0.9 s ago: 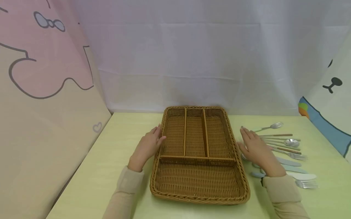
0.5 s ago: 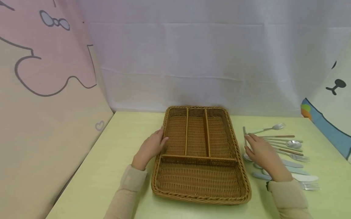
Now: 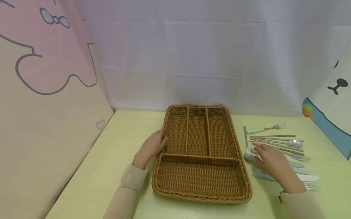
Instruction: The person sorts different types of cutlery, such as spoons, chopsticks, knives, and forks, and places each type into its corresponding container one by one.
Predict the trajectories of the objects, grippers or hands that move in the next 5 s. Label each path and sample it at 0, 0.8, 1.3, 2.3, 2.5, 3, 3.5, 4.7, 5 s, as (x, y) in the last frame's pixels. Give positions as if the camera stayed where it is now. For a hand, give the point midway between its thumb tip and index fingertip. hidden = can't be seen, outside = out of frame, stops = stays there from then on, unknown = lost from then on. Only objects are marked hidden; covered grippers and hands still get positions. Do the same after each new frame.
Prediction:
fork with pale blue handle: (287, 181) (287, 181) (287, 181) (291, 181) (292, 178) (285, 169) (268, 162) (211, 168) (205, 172)
right hand: (253, 154) (262, 177) (262, 179) (263, 173) (263, 171) (253, 163) (240, 157) (190, 170) (185, 175)

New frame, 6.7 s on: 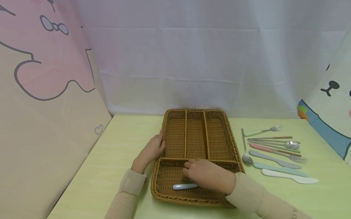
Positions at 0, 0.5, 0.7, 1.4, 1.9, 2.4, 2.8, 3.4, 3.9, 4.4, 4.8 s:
white knife: (290, 176) (290, 176) (290, 176) (290, 176) (290, 176) (279, 173) (280, 174) (279, 173) (267, 162) (256, 149) (244, 141)
right hand: (188, 177) (206, 162) (217, 156) (249, 156) (267, 168) (277, 175) (279, 178) (277, 175) (269, 164) (257, 152) (247, 144)

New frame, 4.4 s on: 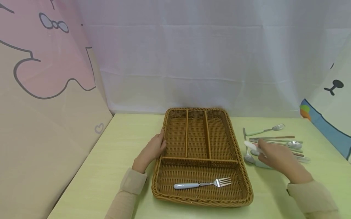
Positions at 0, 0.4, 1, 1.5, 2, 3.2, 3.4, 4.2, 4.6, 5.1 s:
white knife: (259, 150) (246, 142) (232, 134) (222, 133) (218, 133) (220, 144) stops
right hand: (259, 152) (249, 144) (234, 138) (224, 135) (221, 138) (220, 141) (221, 140) (239, 132) (245, 138) (245, 142)

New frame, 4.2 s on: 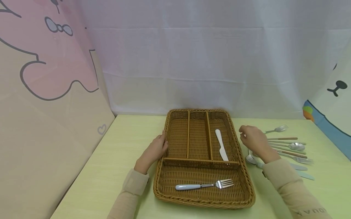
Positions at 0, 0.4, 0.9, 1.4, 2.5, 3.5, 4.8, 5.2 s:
metal spoon with brown handle: (249, 151) (249, 151) (249, 147) (248, 147) (248, 147) (249, 143) (234, 135) (225, 131)
right hand: (241, 133) (247, 139) (247, 143) (246, 144) (245, 146) (247, 145) (234, 136) (223, 134)

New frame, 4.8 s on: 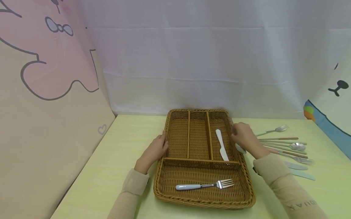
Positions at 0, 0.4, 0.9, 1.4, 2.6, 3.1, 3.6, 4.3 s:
metal spoon with brown handle: (235, 134) (225, 131) (219, 131) (210, 133) (204, 142) stops
right hand: (234, 136) (224, 134) (217, 133) (209, 136) (203, 142) (203, 144) (204, 149) (206, 150)

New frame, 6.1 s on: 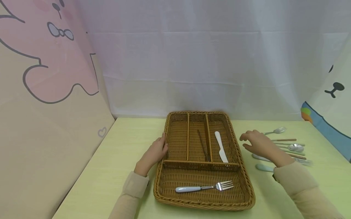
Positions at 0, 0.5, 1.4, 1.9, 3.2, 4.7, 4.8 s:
mint green knife: (268, 169) (268, 169) (265, 167) (264, 166) (249, 139) (222, 130) (221, 130)
right hand: (241, 145) (253, 157) (258, 159) (255, 158) (246, 139) (219, 130) (219, 133)

